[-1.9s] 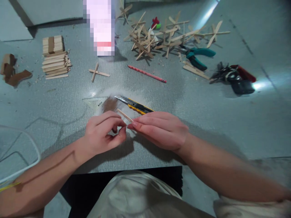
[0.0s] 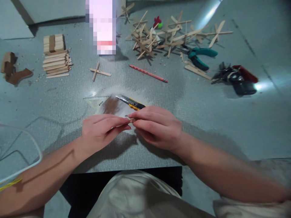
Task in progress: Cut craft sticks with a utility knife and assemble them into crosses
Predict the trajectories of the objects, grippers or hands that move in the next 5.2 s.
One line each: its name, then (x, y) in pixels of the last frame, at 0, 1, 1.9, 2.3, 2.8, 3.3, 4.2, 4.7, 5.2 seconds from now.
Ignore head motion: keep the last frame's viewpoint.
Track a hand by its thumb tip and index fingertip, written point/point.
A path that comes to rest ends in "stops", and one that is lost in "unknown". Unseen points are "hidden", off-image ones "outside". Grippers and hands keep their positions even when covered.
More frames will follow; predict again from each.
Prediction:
wooden craft stick: (131, 121) (131, 121) (131, 120) (131, 121) (126, 118) (129, 115) (128, 119) (128, 119) (130, 118)
left hand: (129, 126)/(128, 125) (129, 126)/(130, 124) (129, 127)/(129, 123) (126, 128)/(131, 125) (126, 120)/(126, 119) (124, 118)/(127, 118) (123, 120)/(127, 121) (123, 119)/(125, 122) (125, 119)/(124, 118)
right hand: (136, 125)/(132, 129) (132, 122)/(131, 125) (134, 122)/(132, 124) (134, 121)/(131, 124) (133, 119)/(131, 116) (136, 120)/(130, 121) (135, 126)/(129, 128) (135, 128)/(129, 131) (136, 130)/(133, 133)

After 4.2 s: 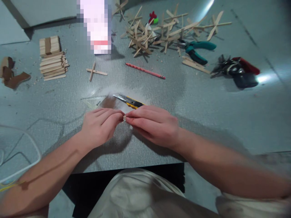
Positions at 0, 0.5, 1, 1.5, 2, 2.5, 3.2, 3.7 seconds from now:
wooden craft stick: (125, 118) (124, 118) (126, 117) (123, 116) (122, 115) (120, 114) (119, 114) (119, 109)
left hand: (120, 119)/(124, 120) (119, 118)/(122, 121) (121, 118)/(120, 117) (118, 116)/(120, 115) (118, 116)/(119, 115) (116, 113)/(117, 114) (116, 112)/(115, 114) (118, 116)/(118, 117)
right hand: (131, 124)/(125, 127) (131, 126)/(125, 130) (132, 129)/(129, 132) (127, 126)/(127, 129) (127, 127)/(122, 130) (121, 132)/(119, 127) (121, 135)/(120, 128) (121, 128)/(122, 124)

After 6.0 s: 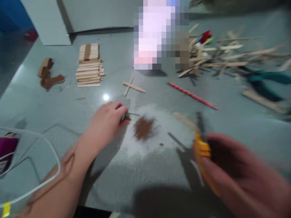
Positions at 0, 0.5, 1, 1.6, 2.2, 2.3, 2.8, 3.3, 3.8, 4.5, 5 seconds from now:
yellow and black utility knife: (204, 151) (206, 147) (194, 143) (206, 144) (252, 161) hidden hidden hidden hidden hidden hidden
wooden craft stick: (186, 121) (186, 121) (186, 121) (186, 121) (186, 121) (186, 121) (186, 121) (209, 129) (223, 117) (217, 115) (218, 114)
wooden craft stick cross: (131, 86) (131, 86) (131, 86) (131, 86) (131, 86) (131, 86) (131, 86) (128, 85) (176, 108) (192, 121) (195, 127)
right hand: (195, 157)/(197, 139) (182, 147)/(179, 135) (176, 141)/(174, 129) (180, 138)/(177, 125) (195, 125)/(186, 121) (206, 124)/(192, 123) (198, 134)/(188, 133) (203, 134)/(196, 133) (209, 139)/(216, 123) (210, 130)/(217, 120) (215, 128)/(221, 121)

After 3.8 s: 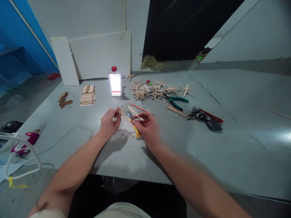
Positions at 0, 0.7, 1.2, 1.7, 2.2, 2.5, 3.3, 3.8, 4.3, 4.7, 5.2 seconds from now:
wooden craft stick: (136, 114) (136, 114) (135, 113) (132, 116) (130, 119) (129, 122) (131, 123) stops
wooden craft stick cross: (121, 111) (125, 115) (126, 117) (128, 117) (127, 116) (129, 120) (131, 121) stops
left hand: (118, 115)/(121, 110) (124, 116)/(123, 116) (126, 119)/(124, 116) (124, 121)/(123, 122) (124, 121)/(124, 123) (125, 124)/(124, 126) (130, 126)/(123, 130) (131, 129)/(124, 131) (129, 127)/(124, 122) (130, 125)/(127, 123) (131, 126)/(128, 123)
right hand: (132, 122)/(138, 117) (134, 120)/(138, 116) (136, 119)/(137, 116) (138, 121)/(138, 120) (132, 126)/(133, 124) (129, 127)/(130, 125) (131, 126)/(131, 126) (131, 127)/(135, 129) (132, 127)/(132, 127) (134, 125)/(133, 127) (134, 124)/(135, 124)

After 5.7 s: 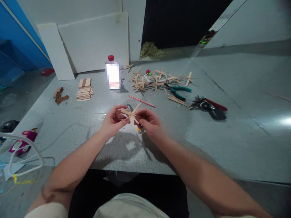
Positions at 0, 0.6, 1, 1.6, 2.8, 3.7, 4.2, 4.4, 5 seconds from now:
left hand: (132, 121)/(127, 110) (132, 128)/(130, 111) (134, 133)/(133, 113) (135, 132)/(134, 115) (132, 123)/(130, 112) (128, 119)/(126, 111) (128, 119)/(127, 116) stops
right hand: (133, 117)/(134, 118) (133, 120)/(132, 119) (133, 120)/(132, 121) (134, 120)/(132, 120) (132, 119)/(132, 113) (132, 122)/(128, 121) (132, 122)/(129, 124) (132, 122)/(129, 124) (134, 120)/(132, 121)

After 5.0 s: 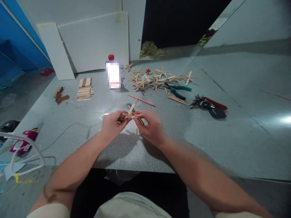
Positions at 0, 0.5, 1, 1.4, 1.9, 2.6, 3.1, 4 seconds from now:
right hand: (134, 119)/(133, 120) (135, 120)/(133, 121) (134, 121)/(132, 122) (133, 121)/(132, 122) (135, 116)/(135, 116) (136, 117)/(134, 116) (135, 117)/(136, 114) (135, 118)/(131, 117)

